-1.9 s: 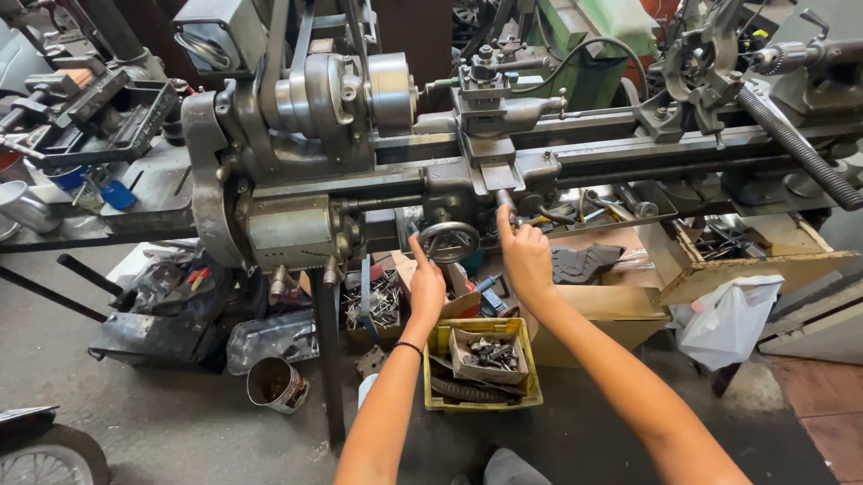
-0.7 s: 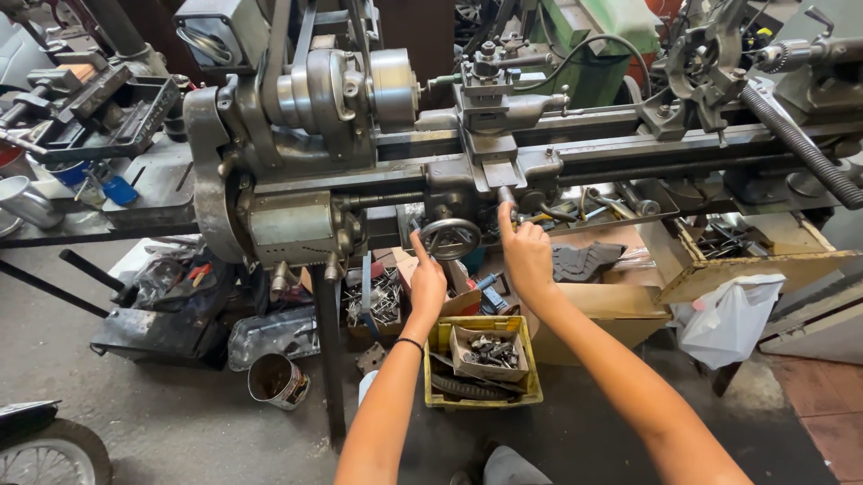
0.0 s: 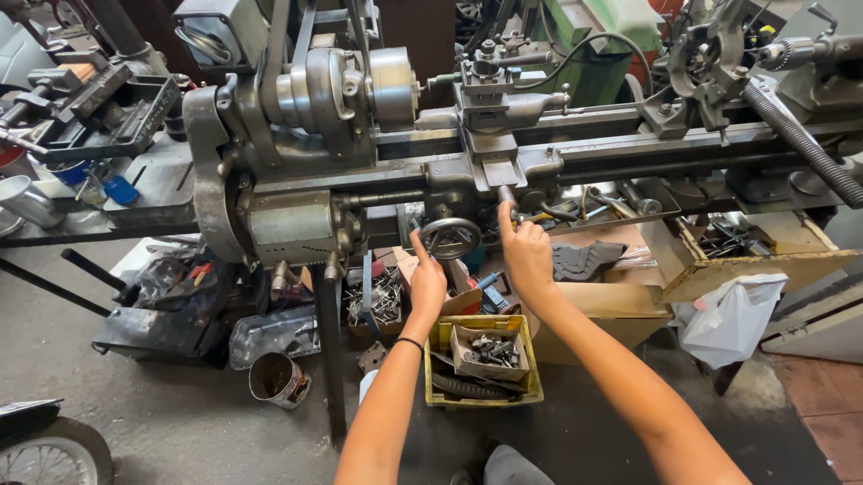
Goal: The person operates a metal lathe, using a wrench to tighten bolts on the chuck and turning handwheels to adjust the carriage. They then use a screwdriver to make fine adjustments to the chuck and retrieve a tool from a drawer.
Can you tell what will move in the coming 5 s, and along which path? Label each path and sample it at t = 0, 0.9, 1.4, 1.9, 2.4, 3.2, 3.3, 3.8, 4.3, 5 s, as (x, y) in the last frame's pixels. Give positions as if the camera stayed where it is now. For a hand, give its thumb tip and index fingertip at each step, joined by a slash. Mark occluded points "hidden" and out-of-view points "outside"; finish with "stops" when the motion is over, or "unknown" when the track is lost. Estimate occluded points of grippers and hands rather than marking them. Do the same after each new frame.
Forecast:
left hand: (434, 264)/(413, 231) (434, 263)/(413, 231) (434, 264)/(413, 232) (434, 265)/(413, 231) (422, 222)/(431, 244) (419, 217)/(434, 249) (421, 220)/(432, 251) (422, 224)/(431, 252) (426, 216)/(432, 245) (429, 212)/(430, 237)
right hand: (523, 225)/(508, 204) (524, 225)/(507, 205) (524, 226)/(508, 204) (525, 227)/(509, 205) (526, 227)/(510, 206) (523, 228)/(508, 205) (524, 228)/(508, 205) (523, 227)/(506, 207) (519, 225)/(514, 207) (498, 210)/(514, 210)

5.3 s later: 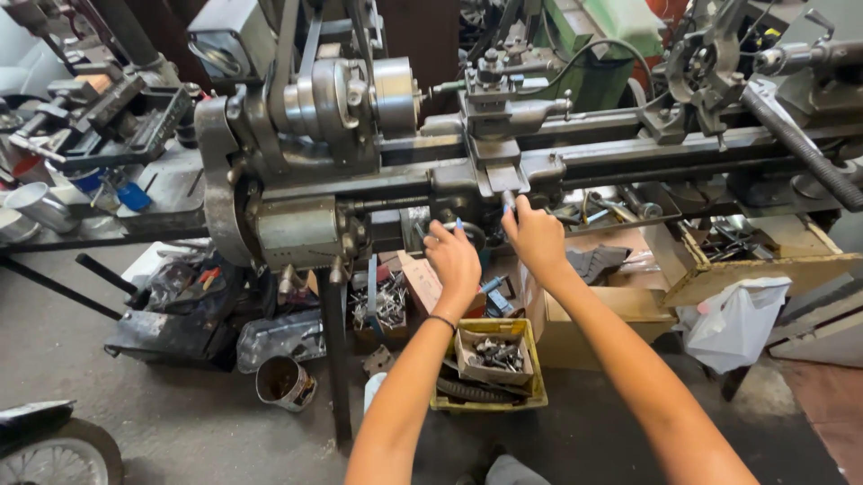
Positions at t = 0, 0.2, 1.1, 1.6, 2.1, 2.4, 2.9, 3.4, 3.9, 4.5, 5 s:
left hand: (458, 226)/(433, 225) (446, 229)/(431, 225) (471, 272)/(470, 275) (388, 209)/(390, 212) (222, 82)/(218, 55) (207, 66)/(204, 48) (194, 48)/(196, 59) (185, 51)/(189, 65) (188, 55)/(189, 70) (190, 53)/(178, 55) (166, 35)/(172, 30)
right hand: (505, 212)/(519, 214) (511, 208)/(523, 210) (522, 252)/(530, 265) (389, 187)/(389, 172) (247, 106)/(241, 81) (234, 67)/(235, 67) (227, 64)/(234, 71) (222, 68)/(231, 74) (223, 68)/(228, 74) (210, 70)/(233, 65) (198, 50)/(231, 67)

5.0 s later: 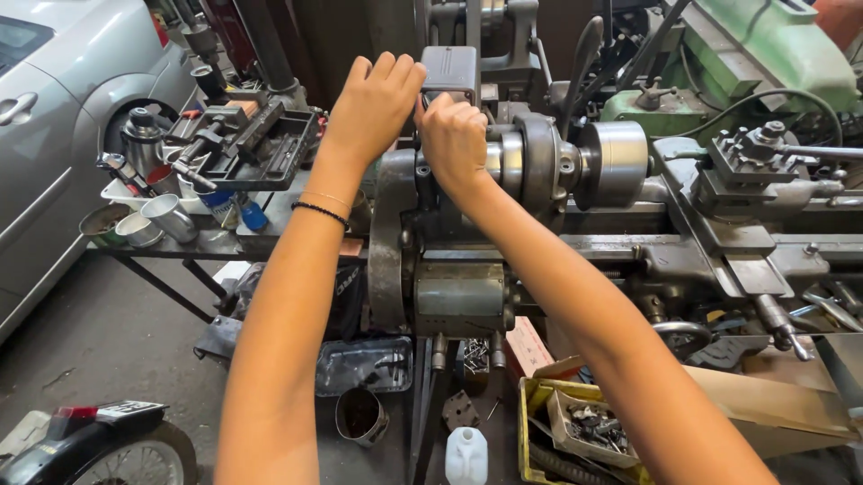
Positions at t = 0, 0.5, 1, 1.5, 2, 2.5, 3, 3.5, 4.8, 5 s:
black rotary switch lever: (426, 105) (437, 106) (457, 112) stops
T-handle chuck key: hidden hidden hidden hidden hidden hidden hidden (562, 289) (626, 159) (610, 158)
left hand: (401, 83)/(409, 77) (416, 84)/(423, 70) (474, 60)/(444, 98) (517, 204)/(528, 173) (788, 301)/(757, 232) (600, 338)/(595, 325) (567, 311)/(569, 302) (591, 296)/(567, 300) (630, 173)/(621, 143) (616, 167)/(606, 142)
right hand: (415, 97)/(444, 117) (433, 98)/(456, 117) (480, 123)/(516, 126) (565, 138)/(522, 140) (640, 212)/(600, 200) outside/(847, 273) outside/(840, 307) (861, 295)/(829, 307) (626, 224)/(641, 169) (607, 212)/(625, 165)

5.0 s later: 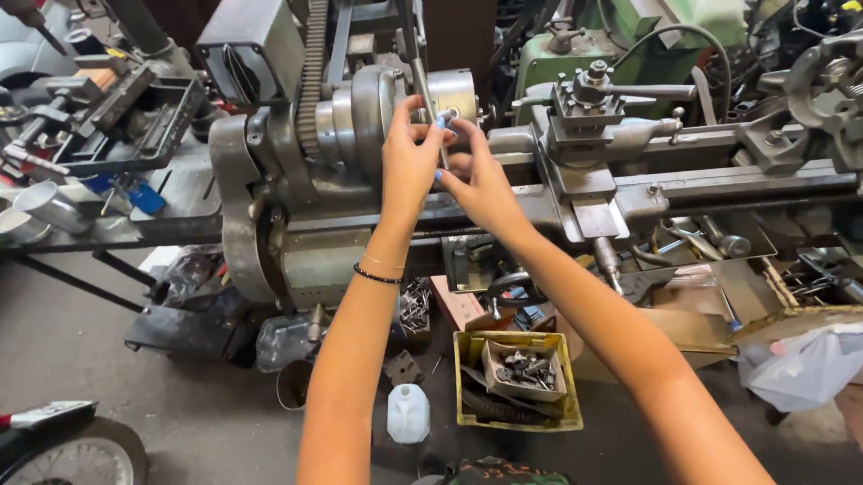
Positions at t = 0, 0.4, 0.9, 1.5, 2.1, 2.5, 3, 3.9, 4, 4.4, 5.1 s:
T-handle chuck key: (434, 116) (431, 106) (451, 94) (458, 112) (461, 117) (458, 119) (452, 117) (444, 117) (444, 122) (462, 112) (446, 98)
left hand: (441, 124)/(429, 98) (441, 107)/(417, 81) (452, 103)/(459, 101) (460, 105)/(464, 88) (462, 98)/(462, 82) (462, 101)/(463, 84) (435, 91)/(473, 75) (429, 104)/(429, 110) (419, 109)/(426, 116) (435, 139)/(431, 114) (462, 132)/(458, 149)
right hand: (439, 174)/(453, 122) (448, 150)/(462, 110) (433, 151)/(454, 116) (442, 136)/(464, 95) (444, 141)/(453, 106) (443, 149)/(453, 119) (430, 132)/(447, 95) (456, 146)/(439, 114) (456, 152)/(438, 119) (497, 107)/(486, 92) (439, 93)/(416, 44)

